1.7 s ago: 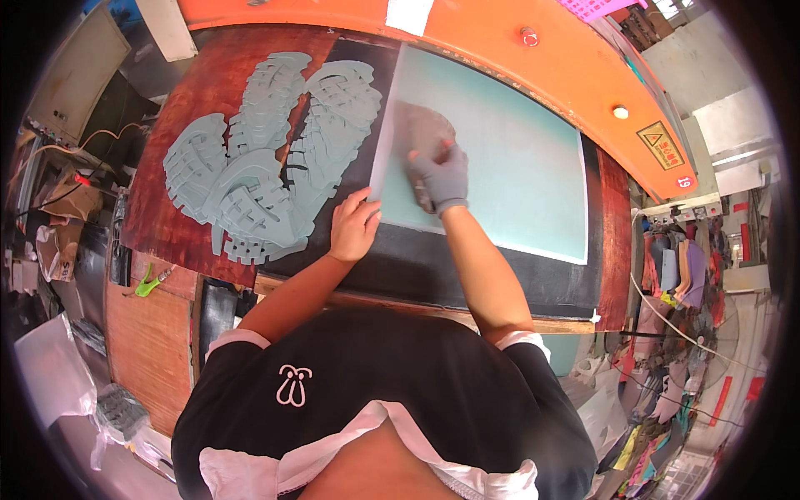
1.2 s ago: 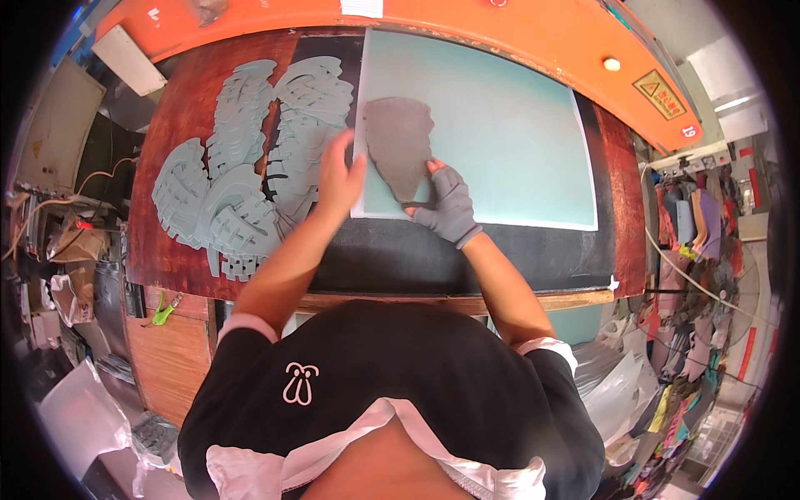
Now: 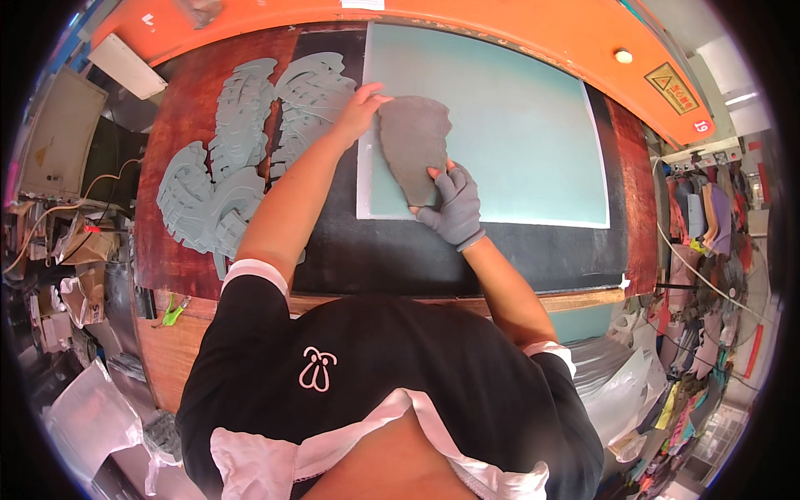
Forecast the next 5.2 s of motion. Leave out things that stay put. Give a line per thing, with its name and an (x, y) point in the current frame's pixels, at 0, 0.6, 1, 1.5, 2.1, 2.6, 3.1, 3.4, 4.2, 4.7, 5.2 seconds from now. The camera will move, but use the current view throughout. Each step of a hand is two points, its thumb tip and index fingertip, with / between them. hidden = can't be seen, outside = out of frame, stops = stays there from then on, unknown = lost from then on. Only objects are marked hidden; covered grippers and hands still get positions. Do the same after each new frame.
gray-brown metal cutting die: (414, 145) (378, 127) (378, 127) (378, 127) (378, 127) (378, 127) (385, 208) (385, 239) (458, 263) (461, 287) (454, 293)
wooden sliding table with black mat: (394, 165) (399, 171) (435, 184) (469, 211) (478, 208) (410, 299) (382, 377) (397, 394) stops
left hand: (380, 97)/(382, 87) (367, 279)/(365, 276) (374, 262)/(361, 270) (338, 238)/(332, 245) (327, 219)/(317, 228) (368, 323)/(356, 326) (382, 391)/(375, 393) (382, 381)/(380, 372) (375, 391)/(377, 384) (380, 389)/(380, 381) (379, 384)/(385, 377)
right hand: (419, 209)/(435, 170) (484, 279)/(492, 278) (478, 256)/(482, 255) (565, 236)/(566, 230) (478, 243)/(489, 229) (494, 318)/(500, 319) (379, 346)/(403, 312) (369, 357)/(392, 326) (440, 355)/(459, 327) (476, 353)/(495, 324) (439, 348)/(467, 317)

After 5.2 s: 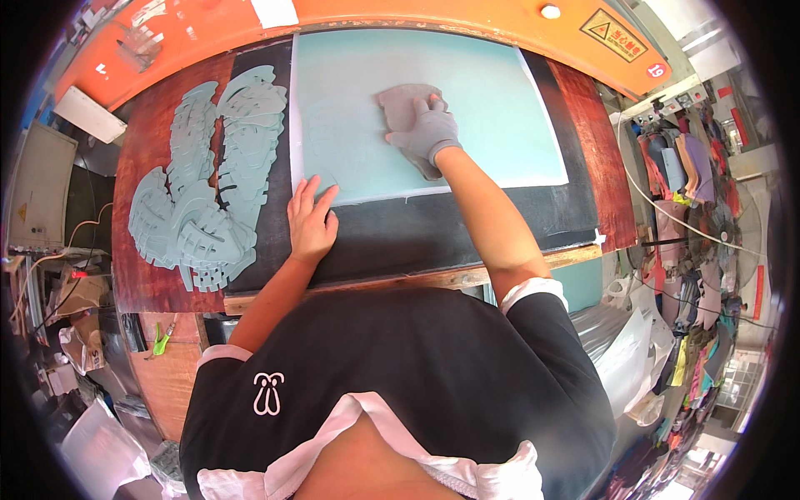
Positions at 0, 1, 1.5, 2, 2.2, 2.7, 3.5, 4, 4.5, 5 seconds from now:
gray-brown metal cutting die: (410, 121) (409, 133) (409, 133) hidden hidden hidden (421, 258) (438, 268) (491, 240) (493, 231)
wooden sliding table with black mat: (356, 162) (368, 166) (410, 189) (417, 206) (405, 193) (402, 170) (389, 262) (389, 252) stops
left hand: (328, 215)/(333, 191) (334, 261)/(326, 267) (367, 243)/(354, 249) (332, 226)/(328, 234) (331, 217)/(326, 223) (344, 213)/(333, 220) (393, 369)/(385, 374) (403, 331)/(404, 312) (401, 320)/(404, 300) (406, 308)/(409, 286)
right hand: (396, 140)/(421, 109) (468, 259)/(472, 255) (489, 209)/(488, 207) (483, 201)/(487, 196) (458, 201)/(466, 197) (470, 198)/(473, 195) (421, 282)/(445, 240) (423, 279)/(439, 232) (468, 253)/(484, 213) (512, 231)/(523, 206)

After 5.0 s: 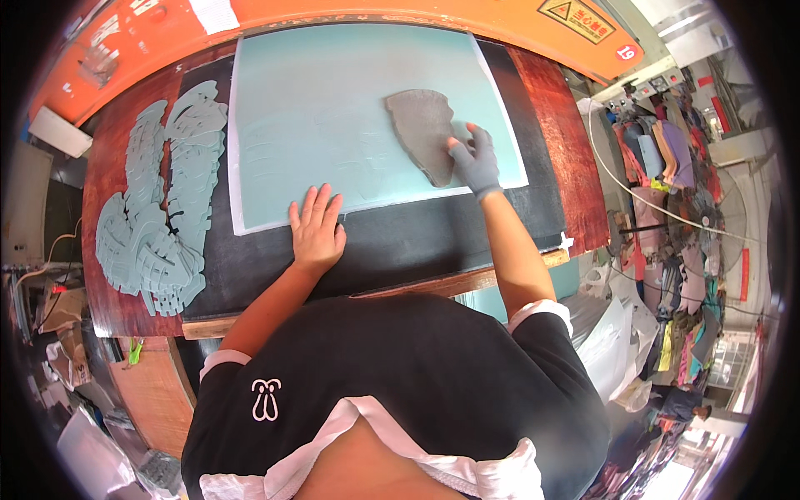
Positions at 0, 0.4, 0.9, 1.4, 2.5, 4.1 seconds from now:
gray-brown metal cutting die: (421, 130) (422, 120) (422, 120) (422, 120) (422, 120) (465, 307)
wooden sliding table with black mat: (331, 169) (343, 160) (371, 165) (403, 201) (412, 341) (411, 431)
left hand: (335, 227)/(337, 198) (332, 209)/(332, 181) (372, 238)/(361, 240) (344, 246)/(335, 253) (396, 396)/(386, 397) (407, 457)/(410, 449)
right hand: (450, 146)/(465, 129) (460, 253)/(465, 248) (465, 186)/(463, 184) (464, 223)/(467, 217) (483, 380)/(494, 371) (479, 398)/(497, 366)

